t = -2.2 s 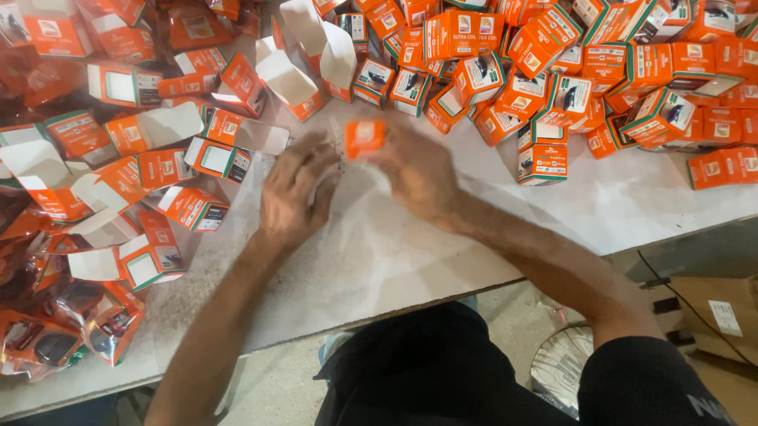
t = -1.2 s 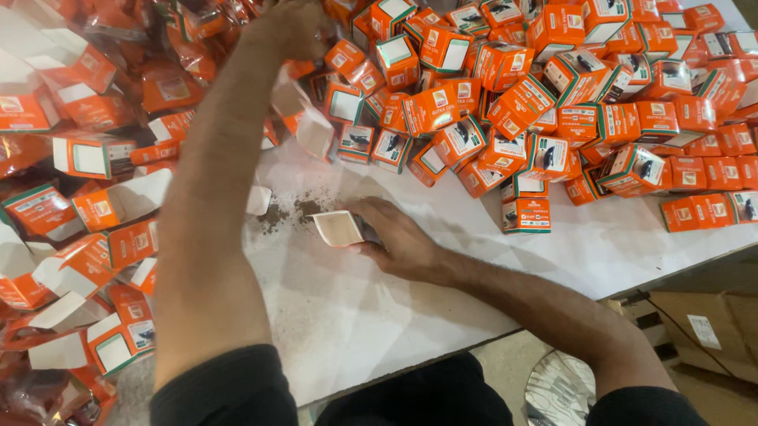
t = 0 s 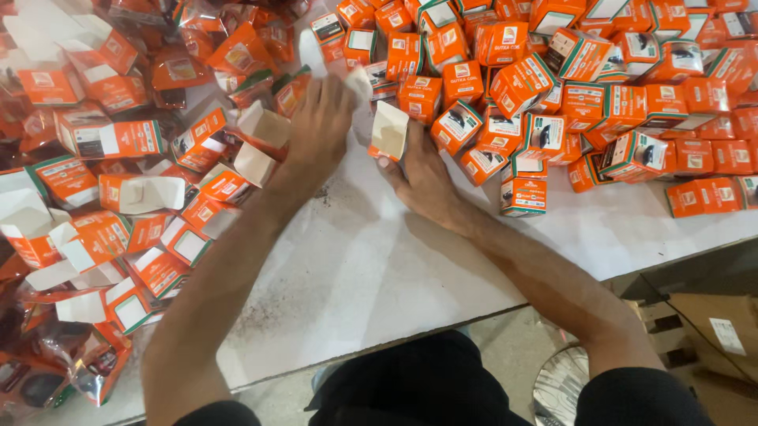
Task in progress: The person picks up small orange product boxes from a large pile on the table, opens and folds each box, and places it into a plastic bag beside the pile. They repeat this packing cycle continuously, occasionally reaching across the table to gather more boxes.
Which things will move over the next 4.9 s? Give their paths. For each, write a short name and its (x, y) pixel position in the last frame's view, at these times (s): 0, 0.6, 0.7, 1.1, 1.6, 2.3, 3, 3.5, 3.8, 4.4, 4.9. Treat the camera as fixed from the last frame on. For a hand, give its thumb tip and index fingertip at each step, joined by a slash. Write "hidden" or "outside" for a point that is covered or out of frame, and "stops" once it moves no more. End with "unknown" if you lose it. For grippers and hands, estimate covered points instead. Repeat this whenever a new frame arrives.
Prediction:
small orange product box: (388, 134) (366, 175) (364, 183) (360, 209) (354, 220) (344, 217) (352, 224) (345, 220) (452, 70) hidden hidden
orange and green plastic packet: hidden (295, 142) (300, 144) (309, 164) (353, 223) hidden hidden hidden hidden hidden hidden
small orange product box: hidden hidden (222, 148) (222, 148) (222, 148) (222, 148) (222, 148) (222, 148) (217, 152) (348, 204) (358, 229)
orange and green plastic packet: hidden hidden hidden (259, 106) (259, 106) (259, 106) (259, 106) (259, 106) (259, 106) (270, 102) (349, 216)
left hand: (342, 125)/(347, 94) (262, 127)/(260, 97) (300, 153)/(309, 121) (316, 184)/(305, 171) (353, 236)/(345, 210) (345, 214)/(342, 200) (349, 242)/(345, 219) (346, 250)/(343, 224) (257, 170)/(255, 140) (305, 135)/(294, 113) (360, 237)/(343, 221)
right hand: (380, 159)/(403, 111) (370, 198)/(377, 157) (369, 209)/(373, 170) (369, 232)/(367, 196) (366, 244)/(360, 206) (362, 245)/(351, 208) (365, 238)/(365, 204) (364, 238)/(354, 227) (368, 194)/(381, 144) (357, 218)/(358, 171) (359, 233)/(349, 199)

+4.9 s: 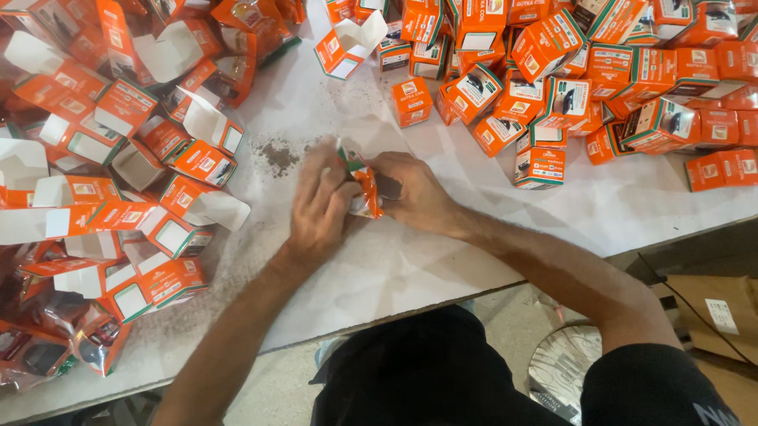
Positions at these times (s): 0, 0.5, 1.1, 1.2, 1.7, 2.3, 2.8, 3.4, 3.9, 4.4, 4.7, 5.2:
small orange product box: (373, 193) (354, 183) (343, 181) (336, 183) (339, 187) (356, 190) (362, 188) (488, 22) hidden hidden hidden hidden
small orange product box: (345, 47) (345, 47) (345, 47) (345, 47) (345, 47) (345, 47) (345, 47) (345, 47) (345, 47) (378, 125) (367, 144) (362, 165)
orange and green plastic packet: hidden hidden hidden hidden hidden hidden hidden hidden hidden hidden (275, 100) (253, 98)
left hand: (370, 208)/(353, 189) (365, 196)/(364, 180) (345, 167)/(342, 158) (342, 175)/(345, 168) (342, 181)/(346, 176) (355, 207)/(352, 181) (358, 206)/(349, 192) (343, 130)/(323, 85) (350, 79)/(320, 28) (279, 105)/(278, 76) (291, 125)/(276, 92) (262, 118)/(244, 104)
right hand: (367, 204)/(358, 168) (370, 205)/(362, 158) (371, 205)/(361, 162) (371, 207)/(355, 166) (373, 201)/(356, 166) (375, 208)/(358, 185) (377, 206)/(366, 163) (401, 134)/(440, 70) (371, 150)/(405, 88) (372, 152)/(383, 101) (367, 167)/(371, 120) (369, 191)/(368, 143)

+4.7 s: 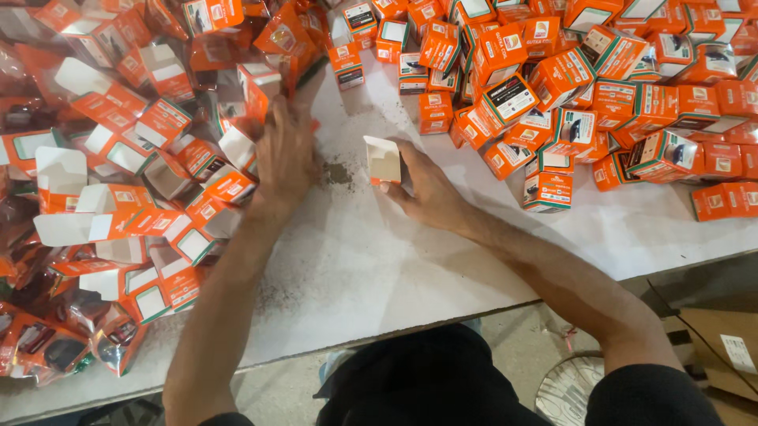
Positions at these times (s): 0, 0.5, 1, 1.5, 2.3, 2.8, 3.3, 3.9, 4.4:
small orange product box: (384, 163) (378, 182) (377, 189) (369, 195) (363, 193) (376, 198) (428, 118) hidden hidden
orange and green plastic packet: (296, 121) (277, 118) (376, 192) (368, 193) hidden hidden hidden hidden hidden
small orange product box: hidden hidden (246, 144) (246, 144) (246, 144) (246, 144) (246, 141) (374, 165) (374, 187)
orange and green plastic packet: hidden hidden (297, 73) (297, 73) (297, 73) (297, 73) (297, 73) (289, 78) (317, 172)
left hand: (309, 144)/(297, 113) (285, 136)/(269, 123) (378, 210)/(377, 186) (365, 199)/(353, 169) (357, 193)/(360, 177) (367, 209)/(368, 197) (289, 172)/(269, 142) (303, 74)/(267, 35) (318, 187)/(307, 168)
right hand: (380, 186)/(386, 141) (381, 208)/(382, 163) (383, 219)/(375, 178) (385, 219)/(379, 171) (383, 216)/(373, 191) (387, 213)/(381, 186) (404, 163)/(408, 133) (376, 193)/(382, 150) (376, 214)/(377, 173)

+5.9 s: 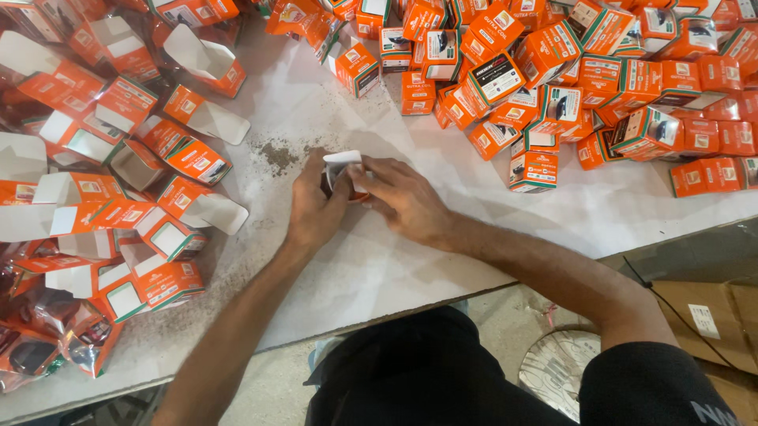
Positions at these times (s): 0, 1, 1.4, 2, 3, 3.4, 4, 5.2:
small orange product box: (345, 178) (359, 182) (364, 193) hidden hidden hidden hidden hidden
small orange product box: hidden hidden hidden hidden (409, 60) (409, 60) (410, 54) (365, 169)
orange and green plastic packet: (302, 21) (302, 21) (302, 21) (302, 21) (302, 21) (302, 21) (302, 21) (359, 186)
small orange product box: hidden hidden hidden hidden (438, 224) (452, 152) (413, 120) (413, 120)
left hand: (348, 174)/(344, 162) (354, 201)/(351, 187) (354, 213)/(349, 209) (438, 154)/(402, 65) outside outside (409, 71)/(405, 26) (358, 195)/(351, 173)
right hand: (368, 206)/(353, 166) (368, 203)/(371, 171) (366, 202)/(358, 183) (482, 187)/(555, 134) (454, 250)/(443, 217) (440, 174)/(459, 121) (412, 182)/(431, 146) (368, 206)/(364, 163)

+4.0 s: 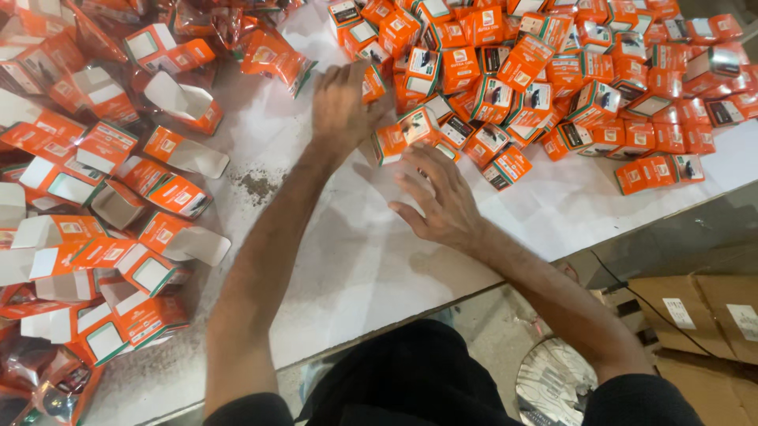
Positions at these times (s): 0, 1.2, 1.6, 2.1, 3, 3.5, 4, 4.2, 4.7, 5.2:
small orange product box: (370, 85) (341, 191) (345, 200) (328, 198) (340, 203) (336, 202) (420, 84) (416, 72) hidden hidden
orange and green plastic packet: (276, 58) (339, 209) (338, 207) hidden hidden hidden hidden hidden hidden hidden
small orange product box: (178, 238) (178, 238) (178, 238) (178, 238) (178, 238) (178, 238) (213, 260) (249, 257) hidden hidden
small orange product box: hidden (142, 360) (142, 360) (142, 360) (142, 360) (142, 360) (324, 193) (346, 160) hidden hidden
left hand: (377, 101)/(369, 63) (339, 218)/(329, 197) (332, 211)/(332, 198) (324, 198)/(325, 192) (335, 215)/(334, 201) (341, 228)/(336, 215) (241, 322)/(180, 321) (249, 319)/(150, 301) (197, 101)/(115, 101) (130, 267)/(51, 253)
right hand: (388, 202)/(401, 165) (350, 228)/(342, 189) (342, 232)/(336, 189) (349, 224)/(335, 192) (351, 220)/(351, 186) (353, 222)/(345, 198) (371, 174)/(398, 127) (327, 281)/(317, 205) (221, 152)/(241, 54) (252, 43)/outside

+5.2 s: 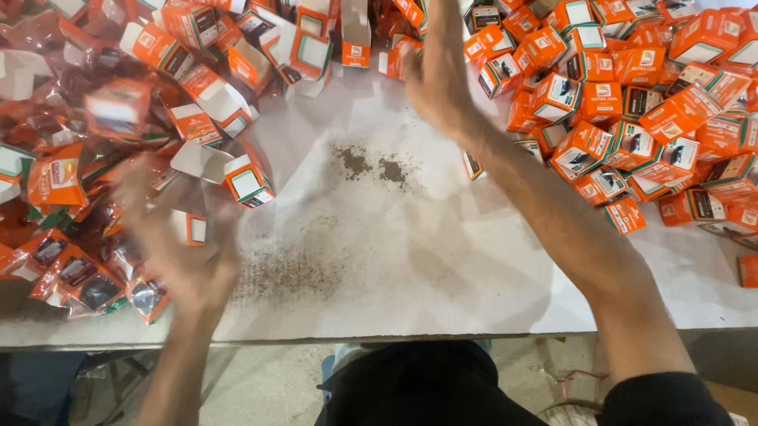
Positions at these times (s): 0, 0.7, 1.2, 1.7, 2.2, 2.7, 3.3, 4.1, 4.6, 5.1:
small orange product box: hidden hidden hidden (350, 133) (418, 223) (423, 236) (414, 230) (416, 230) (423, 233) (633, 100)
orange and green plastic packet: (144, 290) (144, 290) (144, 290) (307, 246) (332, 234) (477, 239) (461, 239) hidden hidden hidden
left hand: (235, 209)/(183, 178) (104, 156)/(77, 148) (272, 138)/(235, 106) (330, 227)/(305, 178) (324, 223)/(314, 189) (417, 255)/(422, 226) (412, 237)/(407, 210) (416, 228)/(419, 212) (416, 258)/(415, 244) (425, 134)/(451, 95)
right hand: (396, 34)/outside (279, 248)/(255, 196) (395, 164)/(395, 97) (349, 157)/(359, 92) (415, 248)/(423, 206) (421, 263)/(422, 221) (420, 259)/(428, 213) (423, 255)/(426, 228) (424, 257)/(421, 238) (468, 204)/(505, 166)

